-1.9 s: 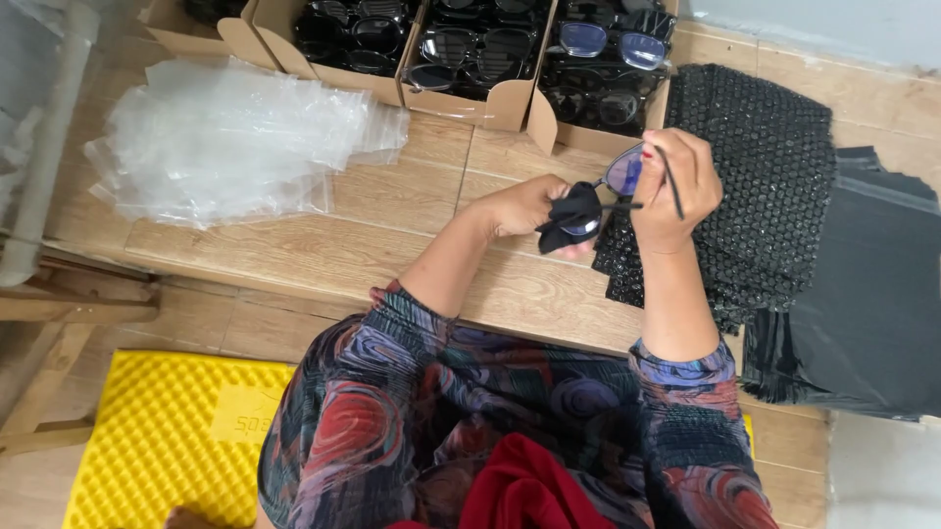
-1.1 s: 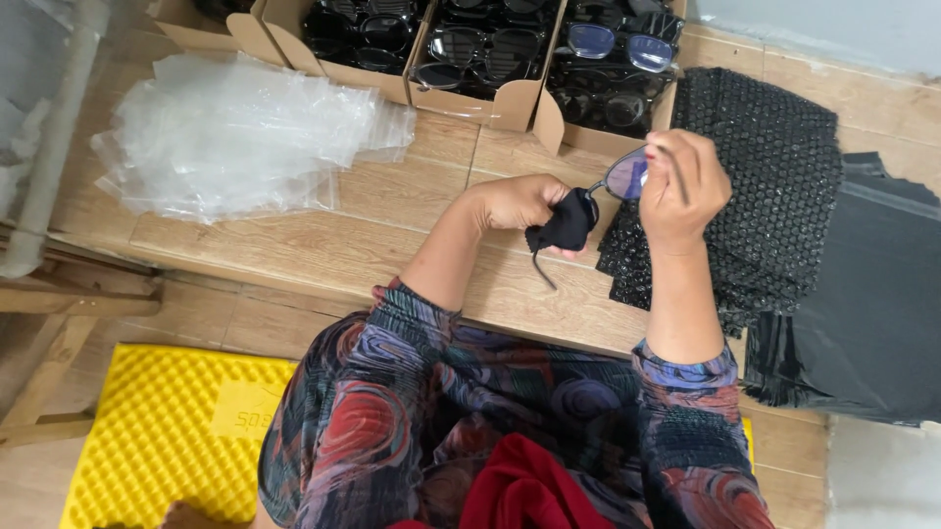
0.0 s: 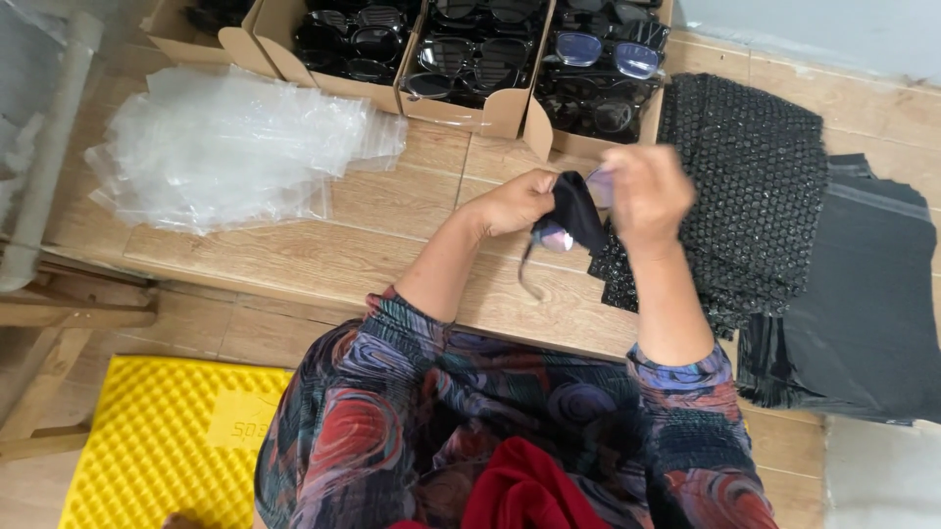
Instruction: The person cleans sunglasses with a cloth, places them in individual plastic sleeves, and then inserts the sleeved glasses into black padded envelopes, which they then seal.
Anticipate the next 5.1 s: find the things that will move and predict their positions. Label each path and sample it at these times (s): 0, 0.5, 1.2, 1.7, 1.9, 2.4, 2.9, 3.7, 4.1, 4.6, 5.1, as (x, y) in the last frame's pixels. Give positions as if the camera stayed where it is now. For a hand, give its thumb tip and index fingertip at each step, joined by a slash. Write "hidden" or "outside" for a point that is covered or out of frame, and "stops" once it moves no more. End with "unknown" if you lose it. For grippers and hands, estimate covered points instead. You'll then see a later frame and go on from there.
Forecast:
black-framed glasses with blue-tinted lenses: (579, 210) (558, 234) (581, 221) (561, 233) (563, 228) (549, 233) (550, 232) (555, 192) (557, 194) (580, 193) (560, 189)
black cleaning cloth: (573, 210) (562, 221) (567, 188) (555, 186) (564, 187) (563, 210) (564, 215) (559, 156) (555, 154) (566, 156) (560, 149)
left hand: (580, 201)/(585, 213) (566, 213)/(587, 203) (582, 197)/(581, 168) (548, 169)/(563, 138) (552, 182)/(576, 152) (576, 213)/(589, 190) (581, 222)/(591, 200) (571, 155)/(562, 124) (565, 153)/(562, 127) (570, 152)/(579, 140) (565, 156)/(566, 143)
right hand: (609, 162)/(601, 153) (570, 168)/(569, 173) (615, 157)/(605, 166) (570, 175)/(568, 170) (594, 166)/(590, 165) (579, 167)/(580, 167) (587, 160)/(595, 169) (636, 141)/(594, 127) (574, 156)/(574, 143) (574, 161)/(593, 139) (575, 165)/(576, 153)

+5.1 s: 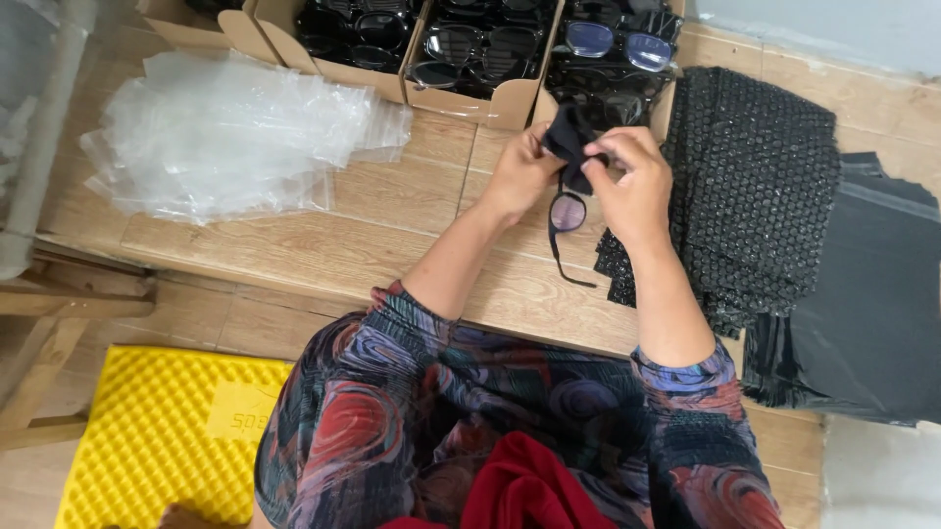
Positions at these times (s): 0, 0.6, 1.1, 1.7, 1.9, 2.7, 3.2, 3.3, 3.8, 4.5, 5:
black-framed glasses with blue-tinted lenses: (570, 185) (559, 197) (554, 215) (625, 185) (656, 167) (648, 108) (586, 120) (596, 111) (600, 103) (637, 85) (572, 115)
black cleaning cloth: (570, 144) (578, 159) (584, 186) (590, 182) (569, 170) (574, 136) (538, 147) (549, 141) (535, 113) (557, 141) (529, 124)
left hand: (576, 152)/(577, 138) (568, 182)/(593, 133) (566, 212)/(595, 183) (596, 189)/(603, 183) (575, 196)/(583, 167) (558, 148)/(572, 110) (529, 124)/(545, 127) (537, 142)/(544, 119) (506, 83)/(542, 76) (544, 107)/(559, 108) (481, 94)/(532, 62)
right hand: (586, 161)/(589, 149) (597, 154)/(606, 116) (594, 165)/(585, 160) (701, 118)/(689, 120) (751, 113)/(743, 113) (728, 107)/(727, 110) (655, 139)/(658, 149) (645, 147)/(656, 150) (613, 156)/(627, 156) (681, 134)/(681, 137) (587, 174)/(596, 171)

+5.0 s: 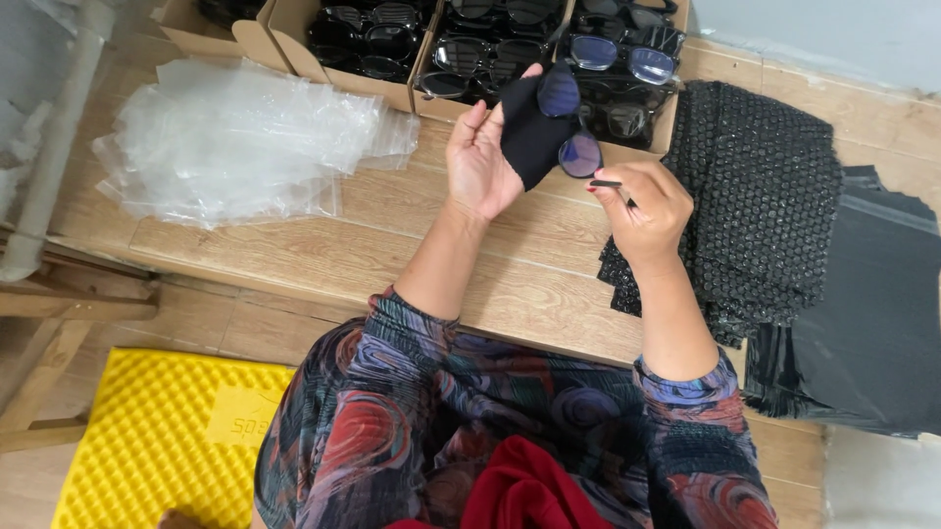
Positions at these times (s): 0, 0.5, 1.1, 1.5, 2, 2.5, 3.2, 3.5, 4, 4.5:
black-framed glasses with blue-tinted lenses: (575, 122) (546, 158) (554, 187) (564, 188) (576, 189) (544, 149) (542, 138) (540, 146) (583, 101) (575, 102)
black cleaning cloth: (532, 131) (542, 122) (565, 154) (562, 156) (570, 157) (531, 128) (522, 125) (524, 128) (567, 149) (570, 154)
left hand: (486, 101)/(536, 71) (539, 121)/(512, 58) (565, 148)/(578, 119) (558, 138)/(574, 122) (566, 143)/(584, 128) (535, 121)/(528, 109) (515, 106)/(515, 102) (534, 121)/(523, 107) (550, 173)/(574, 114) (577, 155)/(586, 131)
right hand: (589, 179)/(598, 176) (580, 237)/(566, 197) (567, 179)/(563, 173) (588, 176)/(568, 160) (590, 179)/(566, 155) (612, 208)/(587, 162) (595, 174)/(590, 162) (592, 173)/(583, 161) (626, 153)/(617, 153) (606, 165)/(597, 163)

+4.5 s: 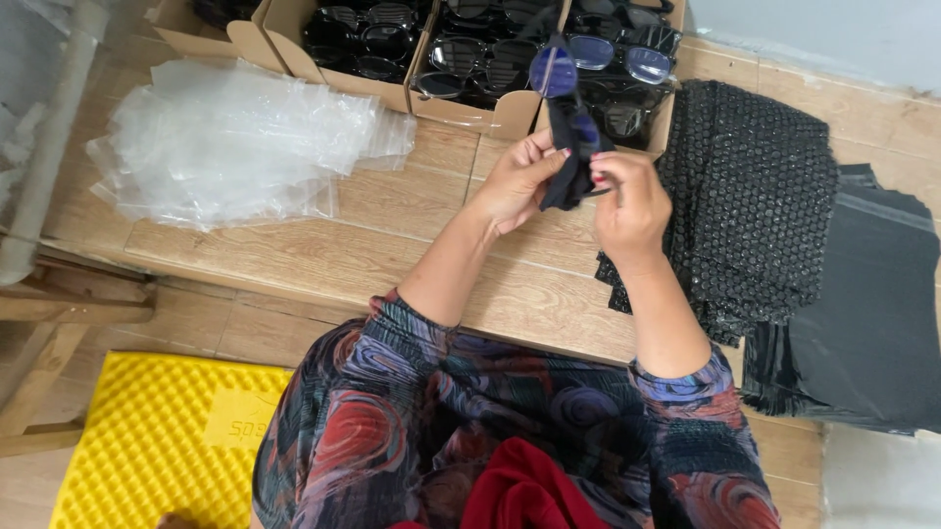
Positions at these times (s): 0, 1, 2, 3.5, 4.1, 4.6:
black-framed glasses with blue-tinted lenses: (573, 103) (538, 115) (531, 121) (560, 127) (609, 141) (603, 189)
black cleaning cloth: (569, 154) (562, 146) (555, 142) (566, 152) (561, 145) (574, 228)
left hand: (575, 155)/(585, 131) (573, 143)/(566, 127) (562, 137)/(561, 128) (567, 139)/(576, 137) (520, 119)/(566, 128) (596, 232)/(604, 223)
right hand: (605, 165)/(595, 164) (578, 177)/(572, 172) (573, 172)/(566, 165) (625, 156)/(613, 146) (694, 138)/(680, 131) (661, 151)/(646, 143)

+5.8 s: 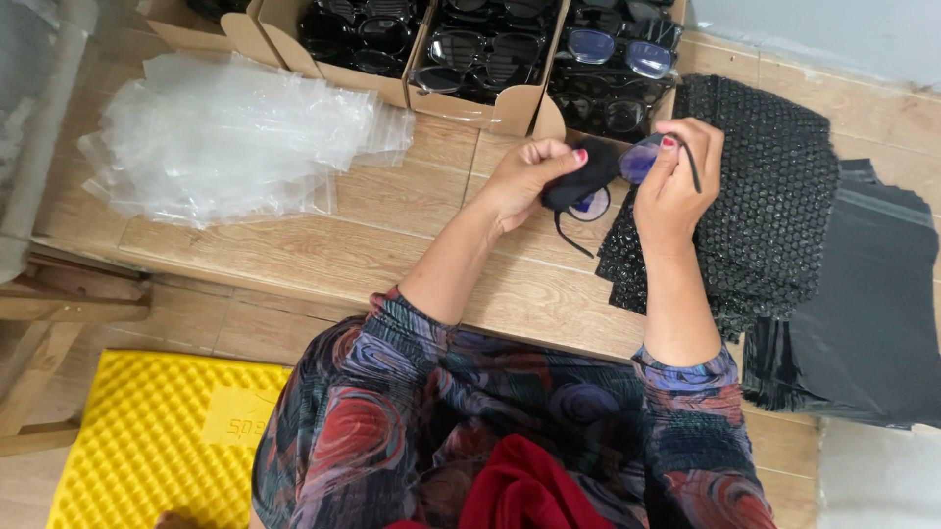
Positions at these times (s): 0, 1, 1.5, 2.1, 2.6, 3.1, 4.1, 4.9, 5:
black-framed glasses with blue-tinted lenses: (615, 176) (586, 223) (582, 203) (569, 197) (526, 183) (562, 219) stops
black cleaning cloth: (581, 172) (574, 189) (574, 157) (565, 151) (546, 141) (571, 164) (582, 169) (578, 149) (580, 154)
left hand: (591, 155)/(575, 161) (585, 177)/(590, 172) (569, 143)/(575, 130) (557, 134)/(568, 130) (549, 124)/(550, 128) (581, 143)/(578, 144) (585, 155)/(593, 159) (586, 156)/(589, 159) (585, 164)/(584, 166)
right hand: (676, 138)/(661, 126) (594, 156)/(594, 155) (618, 148)/(616, 137) (629, 148)/(618, 140) (585, 163)/(589, 151) (594, 160)/(579, 160) (594, 170)/(586, 173) (592, 166)/(596, 172) (592, 166)/(598, 176)

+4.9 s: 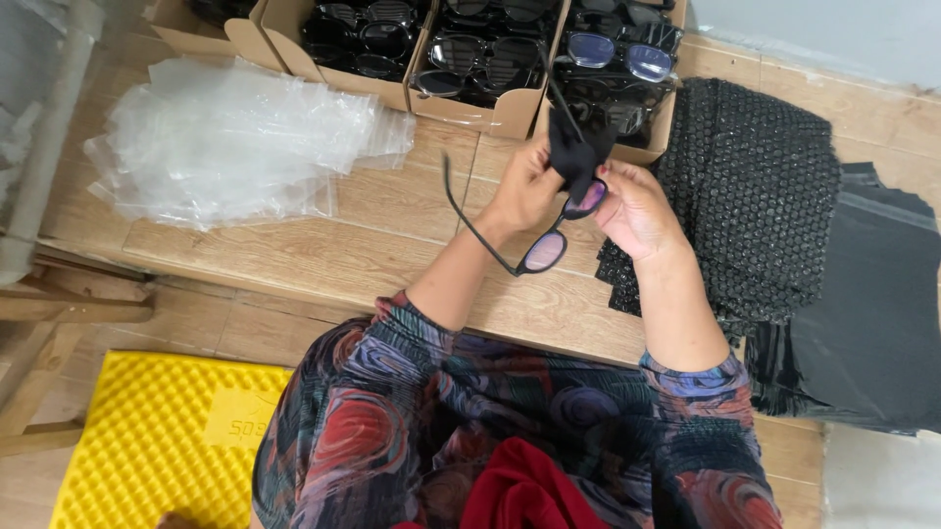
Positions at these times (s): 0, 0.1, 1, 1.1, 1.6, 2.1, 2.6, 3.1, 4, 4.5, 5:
black-framed glasses with blue-tinted lenses: (562, 222) (564, 224) (622, 199) (642, 167) (626, 140) (608, 123) (628, 137) (640, 142) (637, 151) (665, 145) (676, 135)
black cleaning cloth: (578, 151) (580, 157) (472, 94) (505, 110) (539, 155) (528, 131) (570, 189) (567, 179) (546, 168) (581, 179) (586, 191)
left hand: (586, 158)/(589, 161) (585, 166)/(584, 169) (487, 98)/(467, 90) (504, 112)/(492, 96) (543, 139)/(553, 151) (547, 132)/(548, 133) (574, 213)/(579, 209) (585, 202)/(586, 189) (570, 140)/(556, 149) (599, 174)/(603, 166) (602, 192)/(600, 190)
right hand: (592, 168)/(596, 175) (592, 169)/(599, 178) (660, 153)/(664, 164) (707, 133)/(708, 136) (705, 139)/(699, 136) (692, 143)/(676, 135) (669, 163)/(617, 175) (615, 163)/(615, 173) (611, 163)/(623, 174) (631, 156)/(625, 162) (663, 153)/(654, 168)

